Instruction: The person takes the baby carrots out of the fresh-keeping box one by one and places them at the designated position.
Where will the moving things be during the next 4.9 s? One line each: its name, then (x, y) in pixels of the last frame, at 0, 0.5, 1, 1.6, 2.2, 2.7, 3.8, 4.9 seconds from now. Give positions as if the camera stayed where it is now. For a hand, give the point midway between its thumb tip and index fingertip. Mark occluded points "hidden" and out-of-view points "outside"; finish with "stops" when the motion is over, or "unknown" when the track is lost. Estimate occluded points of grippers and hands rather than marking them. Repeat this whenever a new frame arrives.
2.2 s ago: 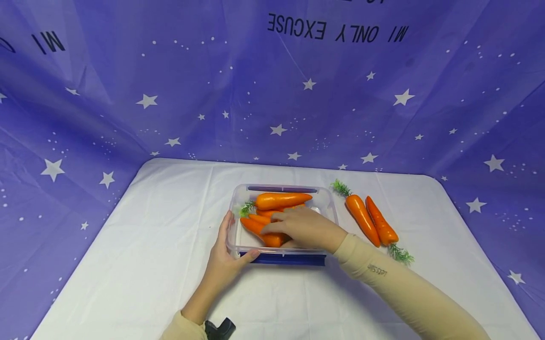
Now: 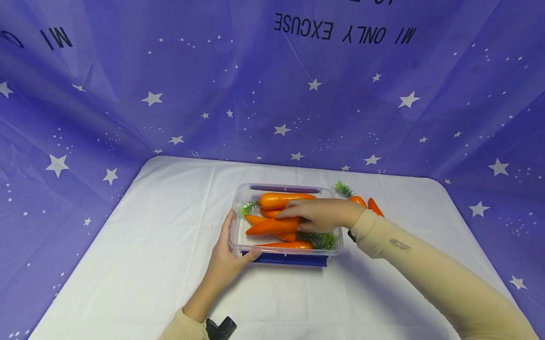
orange toy carrot: (275, 227) (274, 228) (277, 231) (286, 227) (320, 209) (386, 202) (407, 223) (405, 223)
right hand: (283, 224) (278, 228) (279, 233) (280, 227) (312, 211) (381, 204) (405, 221) (405, 221)

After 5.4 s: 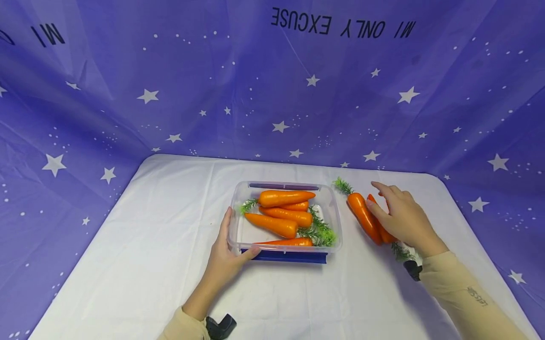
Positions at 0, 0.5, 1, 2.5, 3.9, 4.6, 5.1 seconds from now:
orange toy carrot: (284, 197) (284, 197) (282, 198) (284, 203) (287, 201) (318, 189) (350, 190)
right hand: (369, 193) (306, 190) (279, 196) (277, 206) (276, 199) (307, 185) (340, 183)

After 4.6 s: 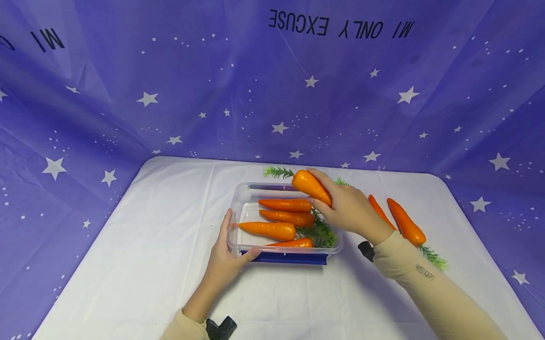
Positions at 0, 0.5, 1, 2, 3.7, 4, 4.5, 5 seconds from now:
orange toy carrot: (317, 190) (349, 191) (390, 195) (440, 211) (432, 226) (432, 234) stops
right hand: (306, 186) (339, 184) (384, 188) (439, 206) (433, 220) (432, 213) (391, 188) (325, 195)

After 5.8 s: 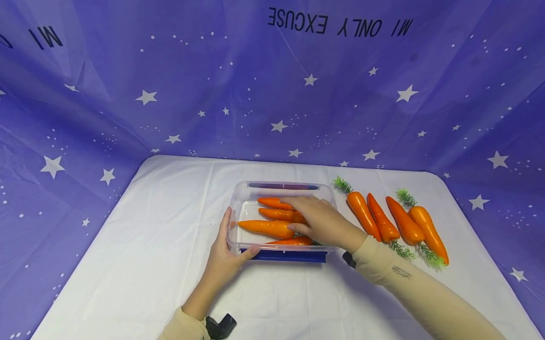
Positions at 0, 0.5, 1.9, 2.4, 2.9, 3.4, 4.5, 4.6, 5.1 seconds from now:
orange toy carrot: (269, 228) (269, 228) (268, 227) (268, 228) (268, 228) (268, 228) (275, 221) (275, 219) (278, 211)
right hand: (280, 214) (277, 226) (272, 227) (271, 229) (270, 230) (269, 229) (271, 223) (272, 222) (274, 214)

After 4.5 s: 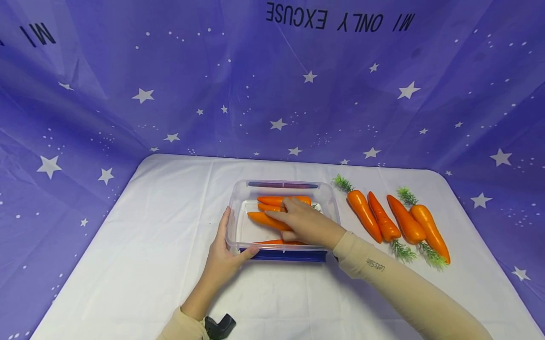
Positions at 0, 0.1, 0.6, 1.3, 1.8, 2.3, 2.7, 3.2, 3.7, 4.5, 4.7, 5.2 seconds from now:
orange toy carrot: (274, 221) (275, 219) (277, 210) (296, 202) (328, 197) (357, 201) (365, 213) (361, 230) (358, 246) (359, 252) (362, 248) (365, 253)
right hand: (271, 223) (271, 222) (273, 213) (288, 201) (320, 194) (349, 197) (357, 208) (355, 225) (349, 242) (348, 248) (353, 239) (350, 203)

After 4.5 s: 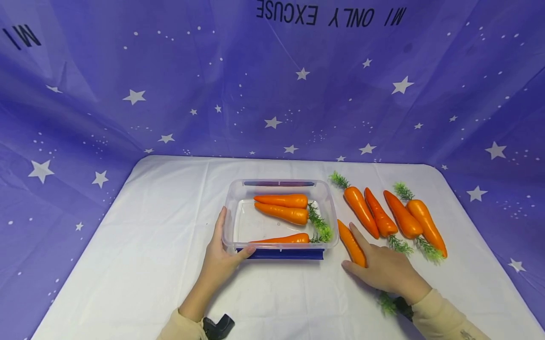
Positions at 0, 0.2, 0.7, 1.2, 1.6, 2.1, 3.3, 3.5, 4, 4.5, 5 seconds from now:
orange toy carrot: (285, 239) (285, 239) (285, 239) (285, 239) (285, 239) (285, 239) (282, 237) (280, 237) (274, 235) (271, 237) (267, 237)
right hand: (345, 245) (349, 236) (345, 200) (304, 209) (298, 223) (280, 224) (282, 237) (282, 238) (276, 238) (269, 239) (266, 238)

